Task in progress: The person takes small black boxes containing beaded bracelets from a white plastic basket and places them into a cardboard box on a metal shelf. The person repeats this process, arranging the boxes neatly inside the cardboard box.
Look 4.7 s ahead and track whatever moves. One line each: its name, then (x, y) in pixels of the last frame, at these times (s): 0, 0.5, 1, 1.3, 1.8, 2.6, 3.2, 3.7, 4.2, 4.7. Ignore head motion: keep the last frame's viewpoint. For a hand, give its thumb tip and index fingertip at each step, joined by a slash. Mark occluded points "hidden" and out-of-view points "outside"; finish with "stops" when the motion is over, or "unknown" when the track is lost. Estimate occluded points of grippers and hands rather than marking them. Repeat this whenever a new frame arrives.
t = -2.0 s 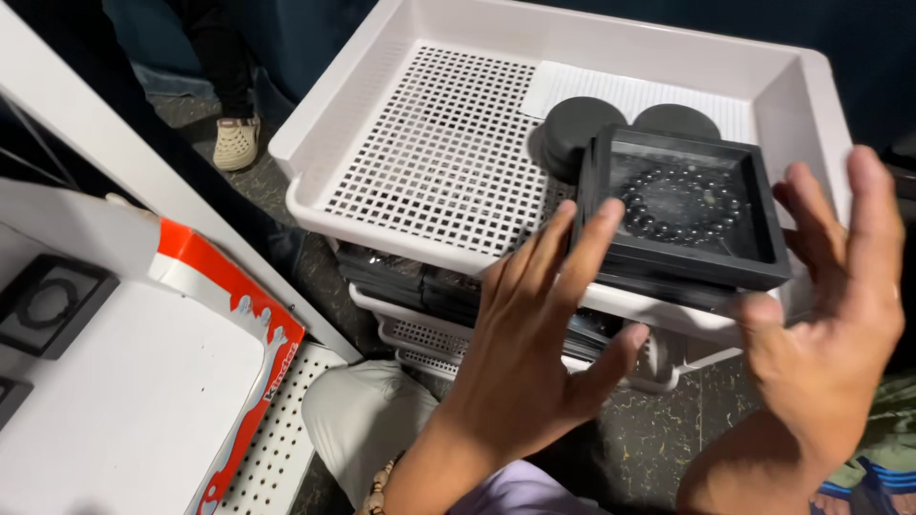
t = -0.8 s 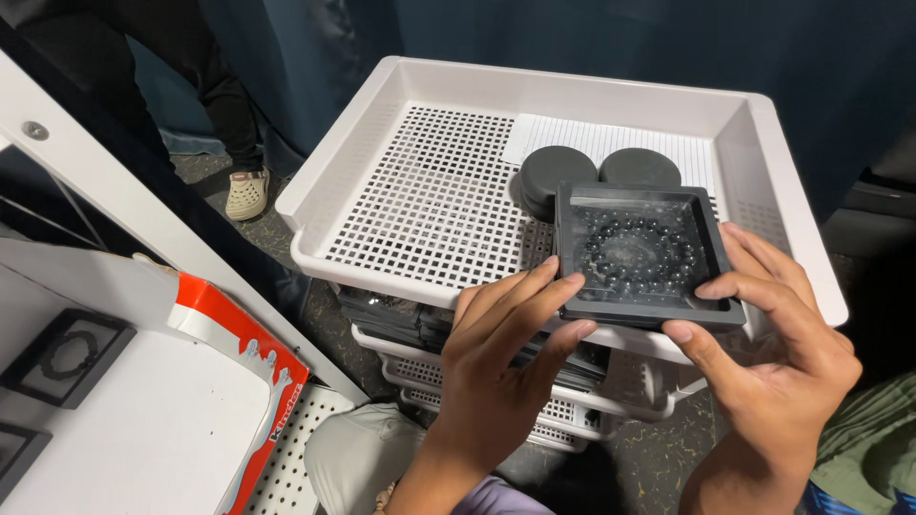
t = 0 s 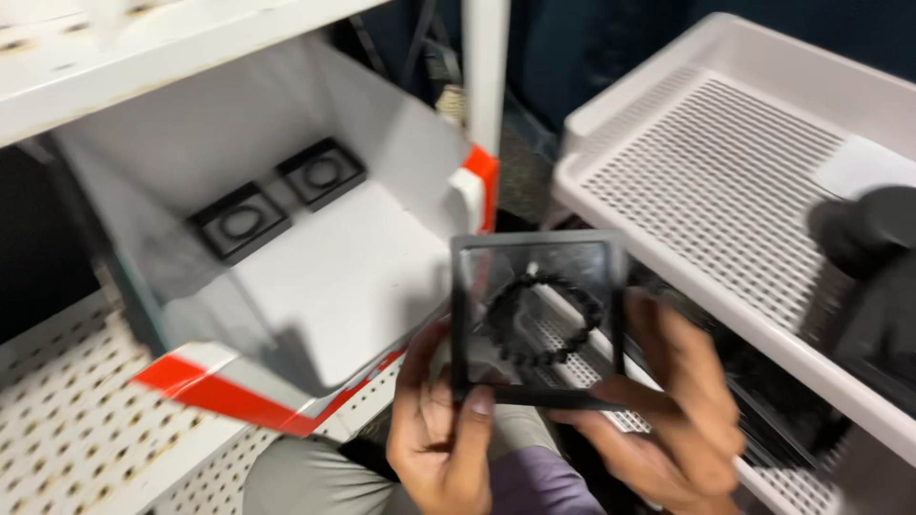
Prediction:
black display box with beaded bracelet: (538, 318) (341, 266) (204, 204) (219, 220) (229, 209) (229, 204) (243, 210) stops
left hand: (485, 400)/(430, 339) (379, 336)/(290, 333) (272, 206)/(195, 234) (245, 199)/(215, 245) (264, 233)/(195, 262) (282, 234)/(240, 237) (286, 240)/(290, 234) (466, 407)/(444, 373) (444, 438)/(448, 438) (443, 439)/(446, 438)
right hand: (557, 417)/(599, 374) (374, 305)/(385, 287) (272, 220)/(262, 221) (256, 221)/(245, 222) (273, 243)/(258, 210) (273, 249)/(251, 201) (284, 223)/(262, 181) (439, 391)/(433, 353) (449, 462)/(415, 436) (460, 456)/(414, 437)

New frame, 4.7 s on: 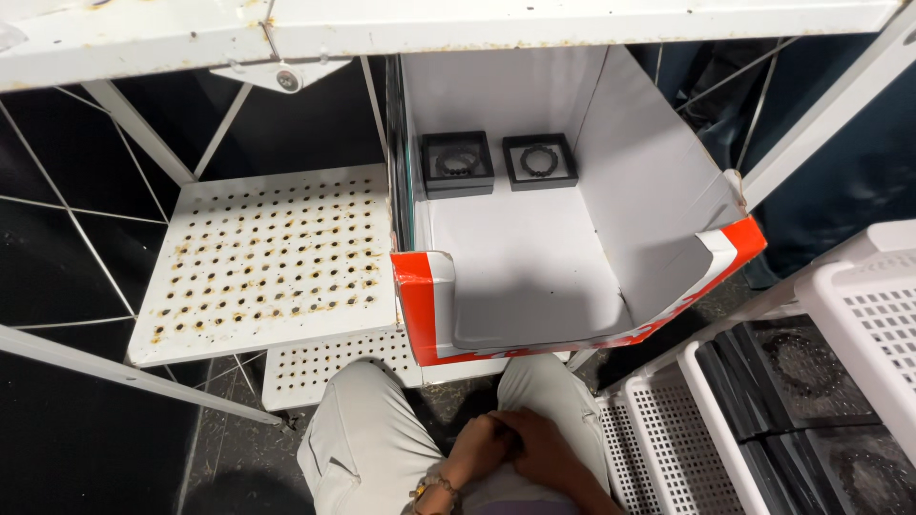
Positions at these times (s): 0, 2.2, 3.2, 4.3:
black display box with beaded bracelet: hidden outside outside (559, 277)
left hand: (512, 444)/(513, 444) outside outside (527, 339)/(504, 304)
right hand: (521, 469)/(489, 425) outside unknown

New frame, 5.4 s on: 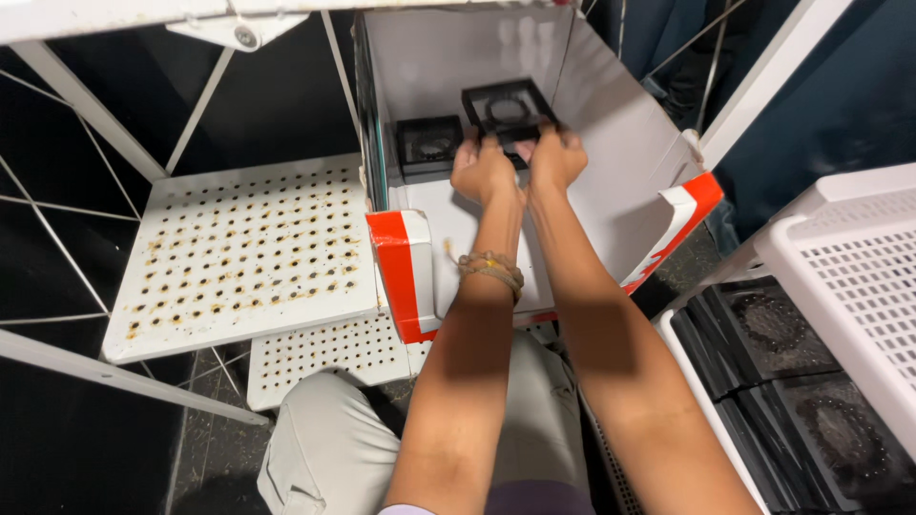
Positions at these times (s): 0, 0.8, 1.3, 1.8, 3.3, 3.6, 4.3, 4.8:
black display box with beaded bracelet: (510, 112) (515, 137) (515, 131) (518, 131) (525, 135) stops
left hand: (490, 127)/(467, 121) (514, 166)/(484, 147) (524, 169)/(484, 150) (520, 169)/(503, 162) (539, 421)/(560, 411) (537, 399)/(555, 400) (681, 435)/(687, 411) outside
right hand: (544, 113)/(561, 115) (529, 160)/(553, 165) (534, 165)/(556, 159) (535, 169)/(554, 158) (527, 406)/(514, 396) (520, 396)/(511, 388) outside outside

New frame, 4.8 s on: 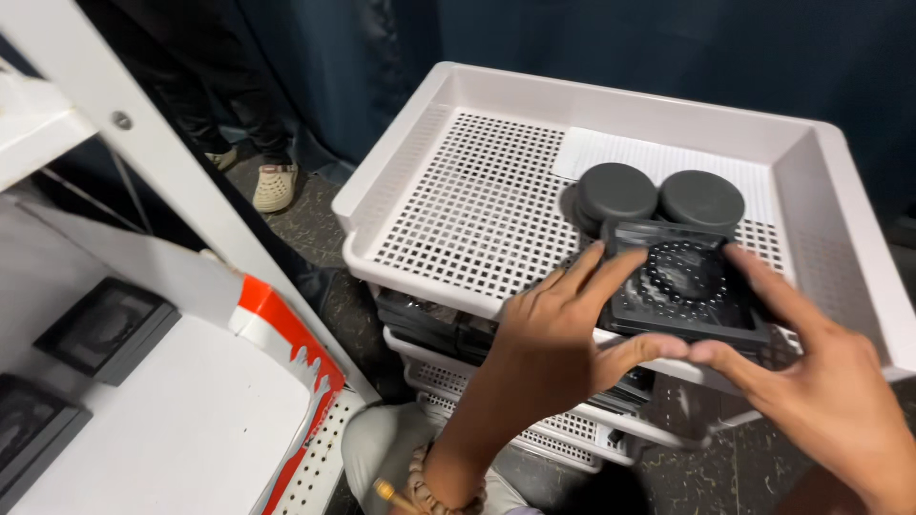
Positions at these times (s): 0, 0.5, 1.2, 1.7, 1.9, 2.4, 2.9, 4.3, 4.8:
black display box with beaded bracelet: (681, 282) (672, 282) (689, 306) (274, 477) (165, 466) outside outside outside outside
left hand: (677, 357)/(635, 258) (664, 349)/(627, 279) (642, 423)/(609, 350) outside outside (51, 442)/outside outside (12, 452)/outside outside
right hand: (695, 354)/(740, 252) (691, 350)/(722, 301) (702, 410)/(747, 363) outside/(323, 512) (228, 507)/(220, 484) (43, 440)/(21, 427) outside outside outside

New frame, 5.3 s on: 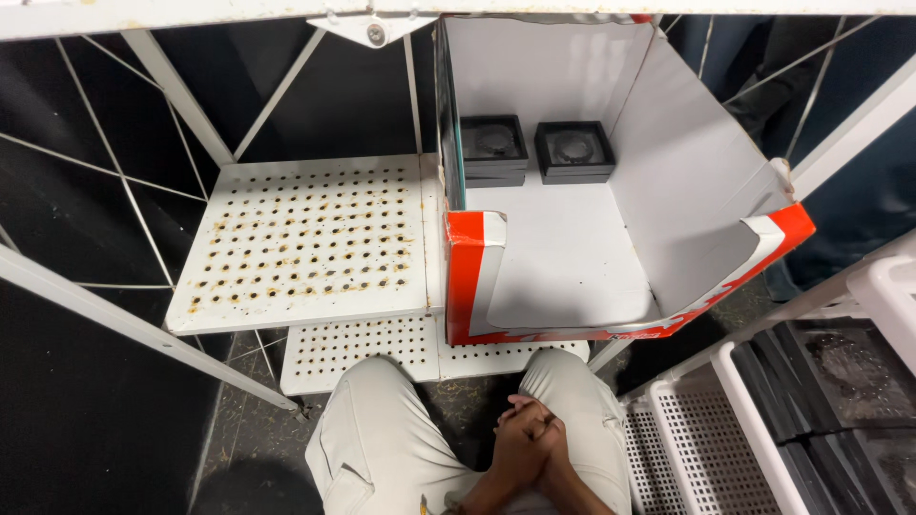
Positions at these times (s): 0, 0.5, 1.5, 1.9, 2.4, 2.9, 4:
black display box with beaded bracelet: hidden hidden outside outside outside (701, 352) (580, 156)
left hand: (573, 436)/(553, 420) (565, 432)/(546, 432) outside outside outside (643, 397)/(620, 357) (574, 172)/(540, 160)
right hand: (530, 418)/(511, 405) (536, 410)/(513, 398) outside outside outside (701, 448)/(722, 439) (604, 177)/(633, 164)

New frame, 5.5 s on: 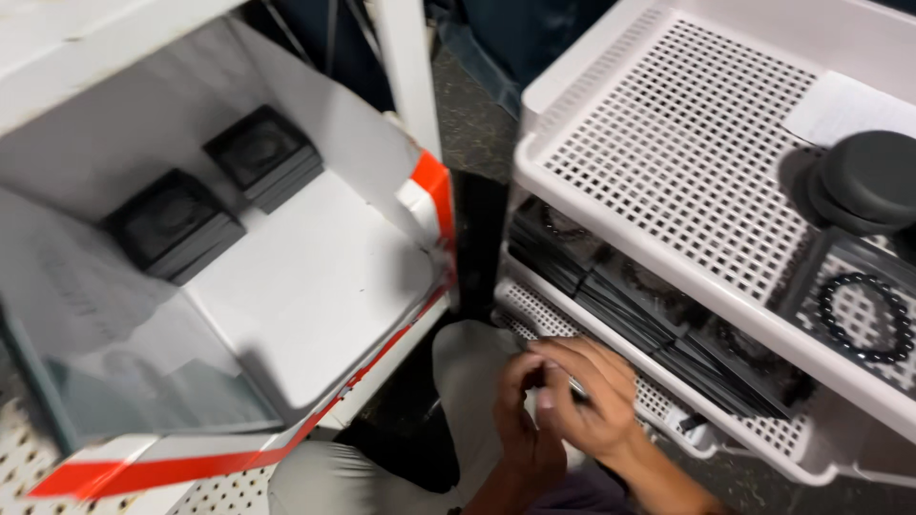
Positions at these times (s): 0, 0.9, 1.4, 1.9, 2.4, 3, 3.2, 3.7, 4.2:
black display box with beaded bracelet: (859, 308) outside outside (260, 326) (224, 305) (226, 293) (223, 291) (234, 286) (234, 286)
left hand: (545, 401)/(543, 368) outside/(913, 292) (846, 445)/(915, 445) (369, 397)/(303, 373) (332, 329)/(284, 310) (344, 319)/(289, 293) (329, 321)/(279, 299) (334, 320)/(295, 302) (553, 404)/(550, 372)
right hand: (558, 373)/(540, 357) outside unknown

